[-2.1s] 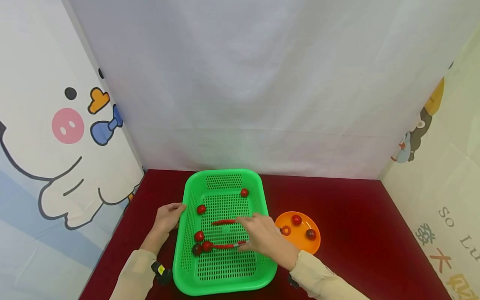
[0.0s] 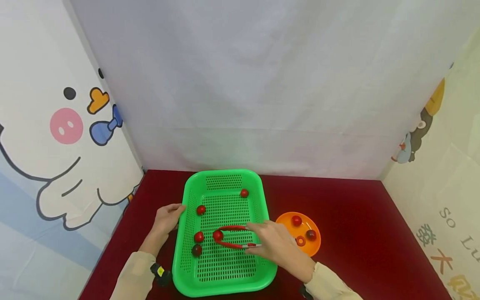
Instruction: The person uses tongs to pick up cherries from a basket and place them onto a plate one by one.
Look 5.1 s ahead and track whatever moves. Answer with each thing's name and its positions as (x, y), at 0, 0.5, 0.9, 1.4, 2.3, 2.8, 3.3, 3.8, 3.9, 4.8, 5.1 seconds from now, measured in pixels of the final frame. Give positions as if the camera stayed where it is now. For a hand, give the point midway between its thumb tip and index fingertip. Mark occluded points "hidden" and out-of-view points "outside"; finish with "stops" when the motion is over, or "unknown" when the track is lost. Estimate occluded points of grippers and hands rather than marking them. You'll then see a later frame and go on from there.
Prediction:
red tongs: (248, 238) (254, 237) (262, 237) (274, 234) (292, 236) (304, 238) (312, 243) (319, 248) (320, 249) (326, 250) (326, 249)
red cherry: (218, 236) (223, 232) (230, 228) (242, 220) (261, 215) (274, 216) (283, 219) (290, 225) (290, 226) (297, 232) (297, 233)
right hand: (242, 235) (250, 236) (256, 235) (268, 233) (287, 234) (297, 237) (305, 239) (310, 244) (311, 245) (316, 247) (316, 246)

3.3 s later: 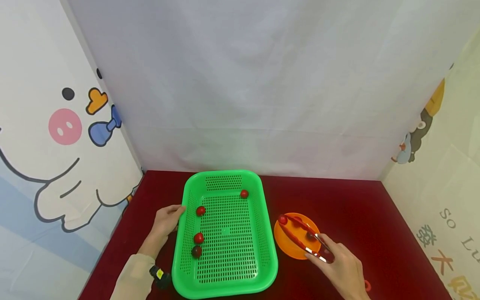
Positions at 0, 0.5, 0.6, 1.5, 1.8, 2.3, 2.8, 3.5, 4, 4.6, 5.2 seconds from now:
red tongs: (312, 244) (319, 249) (320, 250) (326, 251) (326, 250) (325, 250) (323, 249) (322, 248) (318, 239) (309, 231) (292, 224)
red cherry: (283, 220) (290, 226) (291, 227) (298, 233) (298, 234) (292, 232) stops
right hand: (305, 240) (310, 244) (311, 246) (316, 248) (316, 247) (315, 246) (314, 246) (313, 244) (310, 235) (301, 227) (286, 223)

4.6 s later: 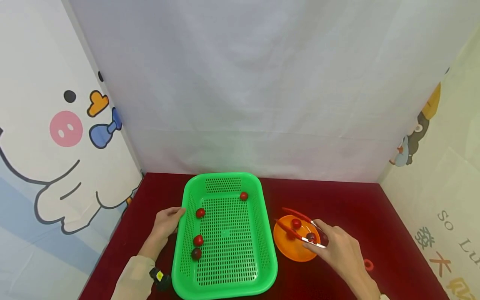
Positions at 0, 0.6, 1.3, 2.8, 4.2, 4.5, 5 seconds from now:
red tongs: (308, 232) (291, 226) (270, 225) (243, 234) (226, 246) (222, 247) (226, 246)
right hand: (300, 229) (285, 225) (265, 225) (239, 233) (225, 245) stops

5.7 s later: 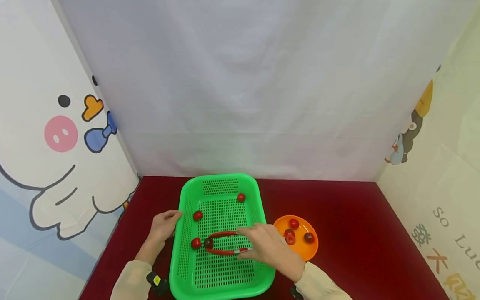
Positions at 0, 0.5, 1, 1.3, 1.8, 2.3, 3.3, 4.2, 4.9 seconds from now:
red tongs: (239, 242) (252, 242) (263, 242) (269, 241) (286, 240) (302, 245) (325, 256) (327, 249) (327, 247)
dark cherry: (209, 243) (219, 238) (229, 232) (236, 228) (255, 222) (270, 222) (295, 233) stops
right hand: (234, 241) (247, 240) (257, 239) (264, 239) (279, 239) (295, 242) (315, 252) (319, 245) (318, 244)

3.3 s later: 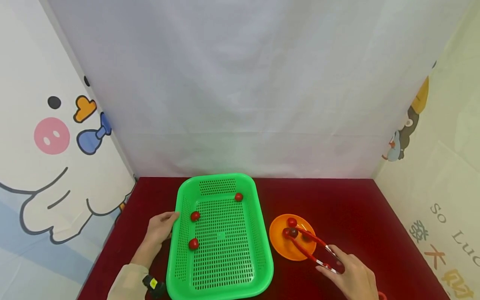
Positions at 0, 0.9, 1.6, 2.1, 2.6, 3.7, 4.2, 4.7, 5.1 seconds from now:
red tongs: (323, 255) (325, 247) (325, 246) (323, 240) (309, 229) (278, 216) (263, 216) (250, 218) (241, 221)
right hand: (314, 251) (317, 244) (317, 243) (313, 237) (302, 226) (272, 216) (258, 216) (245, 217) (237, 221)

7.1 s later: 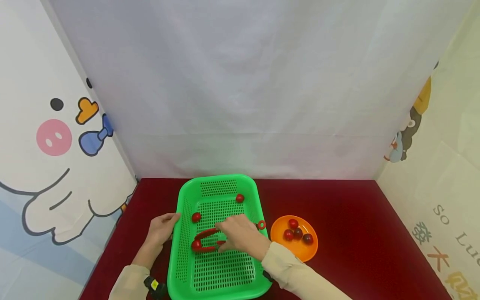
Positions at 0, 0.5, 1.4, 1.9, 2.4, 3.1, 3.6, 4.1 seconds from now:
red tongs: (219, 238) (228, 234) (244, 229) (252, 228) (264, 228) (276, 229) (288, 230) (303, 234)
red cherry: (196, 246) (204, 239) (215, 229) (223, 225) (233, 221) (245, 218) (258, 214) (273, 216)
right hand: (219, 238) (226, 234) (239, 227) (247, 228) (258, 228) (271, 228) (282, 229) (297, 232)

